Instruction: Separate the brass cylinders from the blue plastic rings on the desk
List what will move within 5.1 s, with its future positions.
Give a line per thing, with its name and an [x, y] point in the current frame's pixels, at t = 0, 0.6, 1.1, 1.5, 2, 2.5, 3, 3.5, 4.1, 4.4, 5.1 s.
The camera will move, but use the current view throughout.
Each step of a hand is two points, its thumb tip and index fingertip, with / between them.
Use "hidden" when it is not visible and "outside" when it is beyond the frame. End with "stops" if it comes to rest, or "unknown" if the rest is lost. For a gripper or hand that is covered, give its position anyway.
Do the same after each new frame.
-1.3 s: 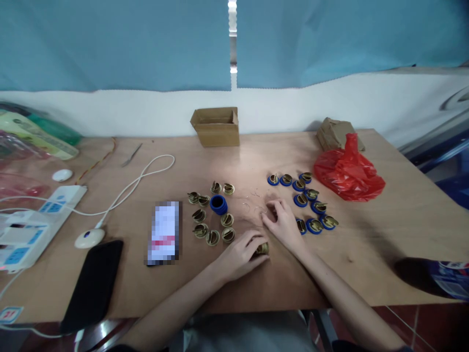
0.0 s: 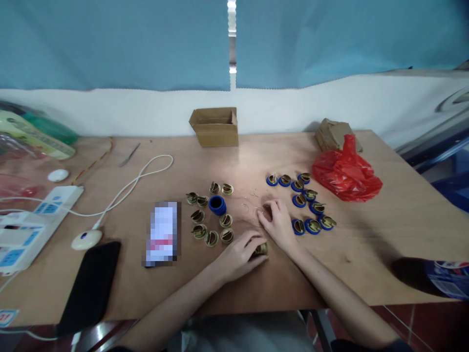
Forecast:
brass cylinder: [261, 247] [261, 248] [261, 248] [261, 249] [261, 249] [261, 249] [261, 249] [261, 249] [261, 244] [257, 245] [225, 260]
left hand: [265, 256]/[267, 243] [265, 257]/[267, 243] [265, 256]/[267, 243] [265, 256]/[267, 243] [265, 256]/[267, 243] [265, 256]/[267, 243] [265, 257]/[267, 243] [265, 256]/[267, 243] [264, 251]/[267, 238] [257, 248]/[264, 237] [227, 261]/[232, 250]
right hand: [261, 210]/[263, 208] [260, 210]/[262, 208] [261, 210]/[262, 207] [260, 210]/[262, 207] [260, 210]/[261, 207] [259, 210]/[261, 207] [260, 210]/[262, 206] [259, 210]/[262, 207] [285, 210]/[276, 205] [286, 209]/[277, 205] [249, 238]/[247, 242]

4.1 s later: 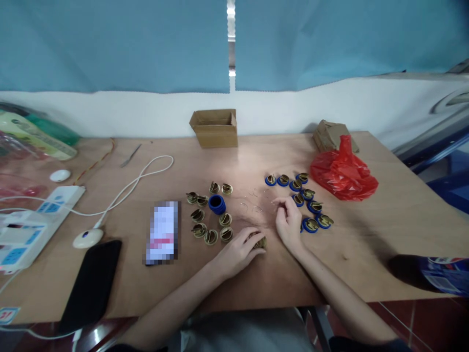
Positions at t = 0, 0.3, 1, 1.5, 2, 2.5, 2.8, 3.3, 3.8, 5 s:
brass cylinder: [260, 242] [256, 243] [224, 258] [217, 251] stops
brass cylinder with blue plastic ring: [296, 225] [296, 225] [296, 225] [296, 225] [255, 253] [245, 258] [243, 261] stops
left hand: [263, 250]/[265, 237] [256, 247]/[263, 236] [226, 259]/[231, 248] [216, 258]/[211, 245] [250, 251]/[253, 242] [245, 261]/[248, 246] [243, 264]/[246, 252] [245, 266]/[248, 252] [245, 265]/[248, 251] [246, 267]/[251, 255]
right hand: [283, 209]/[274, 204] [284, 208]/[276, 204] [248, 236]/[246, 241] [294, 220]/[299, 217] [265, 251]/[262, 253] [251, 264]/[249, 251] [250, 266]/[246, 258] [250, 265]/[248, 256] [249, 266]/[247, 257] [253, 263]/[249, 262]

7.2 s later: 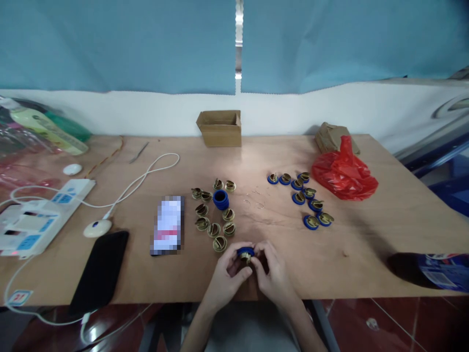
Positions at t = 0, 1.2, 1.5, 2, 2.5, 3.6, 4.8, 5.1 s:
left hand: [253, 268]/[250, 247] [238, 250]/[240, 240] [237, 248]/[244, 241] [236, 247]/[246, 243] [245, 252]/[246, 240] [241, 250]/[244, 239] [245, 256]/[246, 244] [246, 255]/[247, 247]
right hand: [257, 257]/[254, 259] [254, 253]/[250, 243] [252, 251]/[247, 244] [247, 252]/[246, 255] [249, 253]/[249, 257] [247, 255]/[251, 262] [245, 263]/[255, 271] [245, 263]/[254, 268]

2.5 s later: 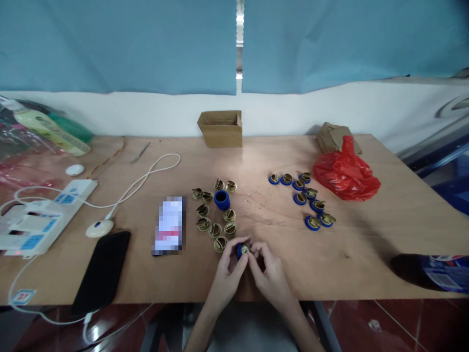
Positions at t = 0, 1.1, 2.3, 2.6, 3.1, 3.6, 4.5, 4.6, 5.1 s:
left hand: [246, 253]/[248, 241] [242, 251]/[245, 239] [247, 256]/[248, 245] [248, 255]/[249, 247] [244, 255]/[246, 248] [248, 261]/[248, 255] stops
right hand: [250, 253]/[250, 257] [248, 255]/[252, 263] [247, 263]/[256, 272] [246, 263]/[255, 269] [250, 259]/[248, 266] [251, 259]/[253, 270] [251, 262]/[253, 272] [250, 262]/[253, 272] [250, 262]/[257, 274]

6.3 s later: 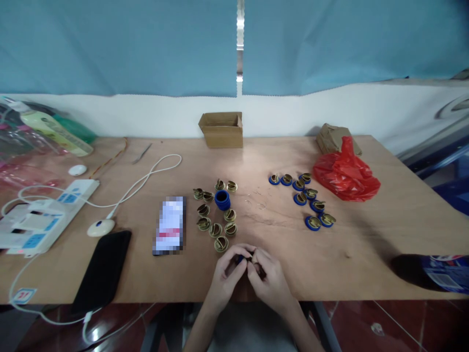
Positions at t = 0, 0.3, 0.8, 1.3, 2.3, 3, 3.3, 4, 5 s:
right hand: [252, 262]/[257, 274] [252, 262]/[258, 274] [252, 261]/[258, 274] [256, 253]/[253, 265] [280, 233]/[273, 227] [262, 210]/[260, 213] [260, 215]/[260, 216] [253, 236]/[250, 224] [250, 228]/[250, 211]

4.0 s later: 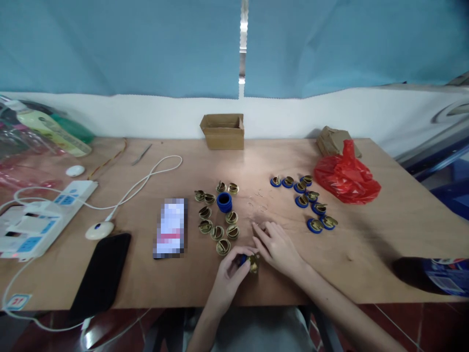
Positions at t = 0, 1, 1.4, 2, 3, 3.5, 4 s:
right hand: [255, 239]/[252, 226] [252, 230]/[252, 213] [252, 229]/[252, 212] [252, 227]/[253, 211] [253, 226]/[253, 210] stops

